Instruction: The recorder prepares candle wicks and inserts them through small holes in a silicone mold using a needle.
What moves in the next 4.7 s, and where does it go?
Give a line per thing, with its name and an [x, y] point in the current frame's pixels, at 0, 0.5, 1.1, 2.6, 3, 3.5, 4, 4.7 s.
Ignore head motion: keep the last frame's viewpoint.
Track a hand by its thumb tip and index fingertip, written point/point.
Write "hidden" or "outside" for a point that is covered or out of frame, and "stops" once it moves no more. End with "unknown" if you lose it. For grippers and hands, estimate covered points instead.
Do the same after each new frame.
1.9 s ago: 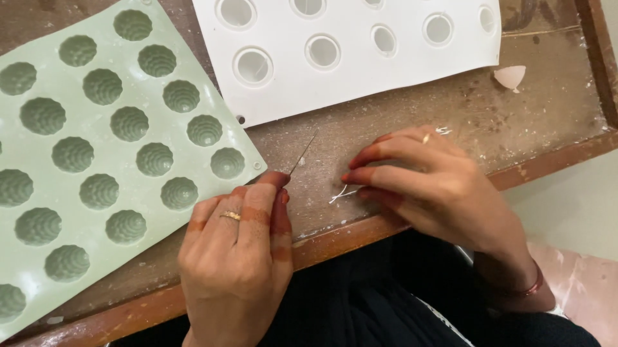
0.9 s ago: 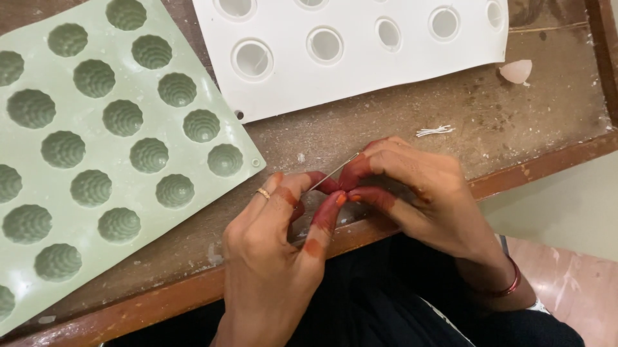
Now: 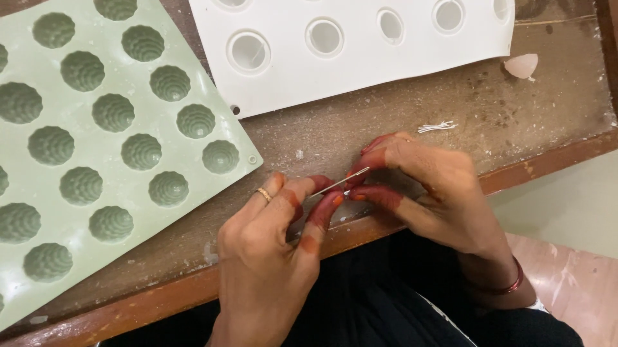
long thin metal needle: [340, 182] [327, 179] [332, 178] [340, 185] [341, 185] [346, 186] [355, 184] [362, 174]
short white wick: [347, 193] [345, 192] [345, 192] [345, 192] [345, 192] [362, 181] [380, 170] [386, 163]
left hand: [334, 201]/[320, 180] [322, 191]/[310, 181] [324, 192]/[311, 180] [326, 196]/[313, 187] [328, 197]/[314, 190] [330, 198]/[315, 195] [338, 194]/[311, 204] [337, 193]/[340, 167]
right hand: [361, 194]/[361, 167] [386, 168]/[386, 148] [350, 204]/[354, 174] [349, 207]/[355, 184] [344, 212]/[349, 176] [347, 198]/[348, 176] [386, 173]/[384, 161] [391, 163]/[397, 150]

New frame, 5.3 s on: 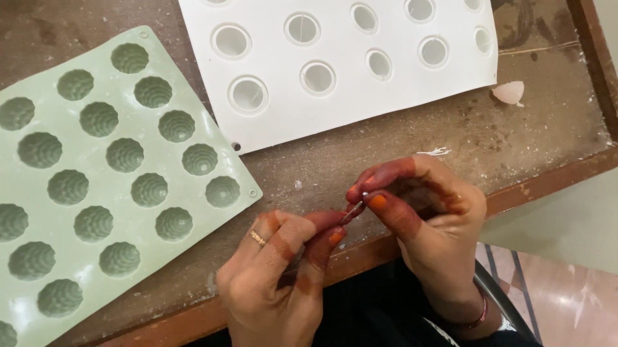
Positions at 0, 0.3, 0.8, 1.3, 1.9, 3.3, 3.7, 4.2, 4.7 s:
short white wick: [365, 194] [363, 199] [366, 208] [366, 210] [364, 209] [357, 213] [355, 219] [350, 208] [351, 204]
left hand: [340, 234]/[331, 218] [337, 231]/[328, 217] [342, 233]/[334, 218] [339, 235]/[332, 221] [340, 233]/[328, 221] [355, 220]/[334, 206] [350, 229]/[334, 210] [340, 219]/[317, 211] [328, 211]/[313, 212]
right hand: [375, 197]/[377, 183] [371, 201]/[372, 187] [371, 210]/[374, 195] [371, 213]/[375, 199] [368, 211]/[369, 198] [366, 213]/[362, 202] [361, 219]/[361, 209] [361, 224]/[374, 183] [358, 212]/[387, 192]

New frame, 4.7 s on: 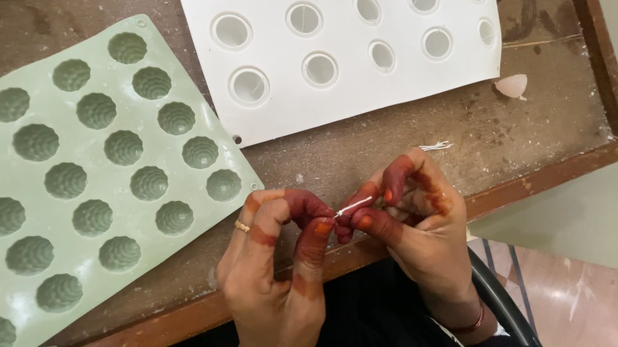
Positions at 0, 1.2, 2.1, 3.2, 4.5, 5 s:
short white wick: [353, 205] [328, 215] [344, 210] [353, 217] [326, 222] [345, 206]
left hand: [330, 212]/[315, 213] [329, 214]/[316, 211] [314, 214]/[312, 202] [377, 227]/[348, 198] [352, 219]/[340, 205] [338, 218]/[330, 208]
right hand: [360, 213]/[390, 194] [349, 220]/[353, 198] [371, 203]/[371, 195] [380, 204]/[378, 196] [367, 215]/[372, 205] [387, 190]/[387, 178]

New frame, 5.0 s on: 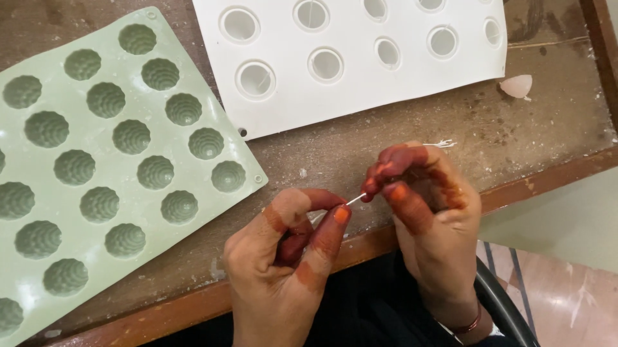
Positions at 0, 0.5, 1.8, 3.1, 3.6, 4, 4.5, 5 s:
long thin metal needle: hidden hidden [313, 199] [341, 210] stops
short white wick: [350, 201] [334, 215] [357, 202] [350, 203] stops
left hand: [342, 214]/[334, 204] [350, 217]/[342, 203] [312, 216]/[319, 200] [336, 228]/[330, 214] [338, 229]/[330, 216] stops
right hand: [391, 187]/[391, 175] [365, 208]/[370, 199] [364, 202]/[366, 191] [358, 207]/[406, 190] [357, 210]/[404, 193] stops

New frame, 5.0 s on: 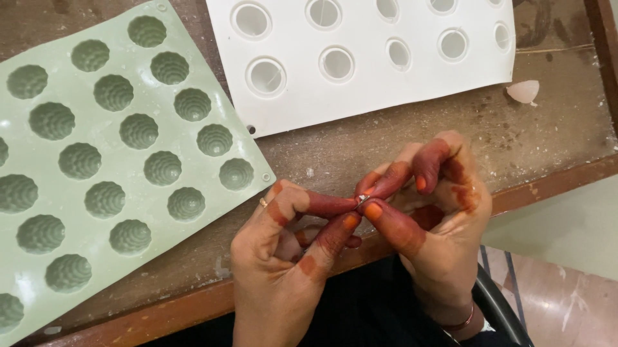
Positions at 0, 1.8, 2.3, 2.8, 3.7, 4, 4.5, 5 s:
long thin metal needle: [357, 204] [395, 192] [394, 160] [384, 163] [373, 190] [372, 186] [370, 179] [336, 174]
short white wick: [362, 198] [441, 141] [447, 126] [441, 132] [383, 184] [378, 185] [376, 178] [377, 185]
left hand: [352, 221]/[346, 211] [309, 178]/[234, 95] unknown
right hand: [371, 204]/[419, 189] [442, 154]/[444, 125] [463, 135]/[456, 118] [452, 139]/[448, 126] [381, 191]/[388, 161] [372, 198]/[375, 173] [382, 181]/[399, 151] [384, 187]/[414, 159]

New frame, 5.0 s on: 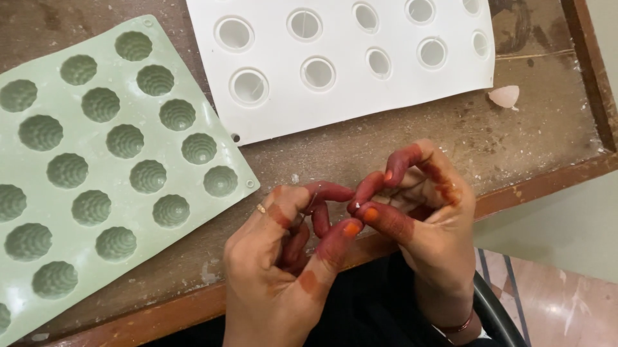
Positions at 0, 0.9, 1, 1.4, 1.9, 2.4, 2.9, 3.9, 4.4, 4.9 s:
long thin metal needle: [317, 196] hidden hidden hidden hidden hidden hidden [303, 204] hidden hidden
short white wick: [357, 204] hidden hidden hidden [343, 203] [355, 204] [357, 203] [363, 201] [373, 190] [361, 192]
left hand: [345, 222]/[334, 193] [361, 236]/[336, 223] [358, 233]/[334, 223] [346, 219]/[322, 219] [218, 187]/[247, 163] [310, 214]/[320, 185] [348, 222]/[339, 199] [304, 213]/[333, 176] [327, 207]/[326, 196] [335, 211]/[333, 200]
right hand: [363, 207]/[391, 179] [361, 218]/[367, 192] [358, 220]/[362, 195] [345, 222]/[354, 201] [352, 205]/[353, 190] [360, 205]/[362, 192] [361, 214]/[361, 201] [376, 205]/[372, 195] [374, 196]/[382, 190] [361, 198]/[370, 194]

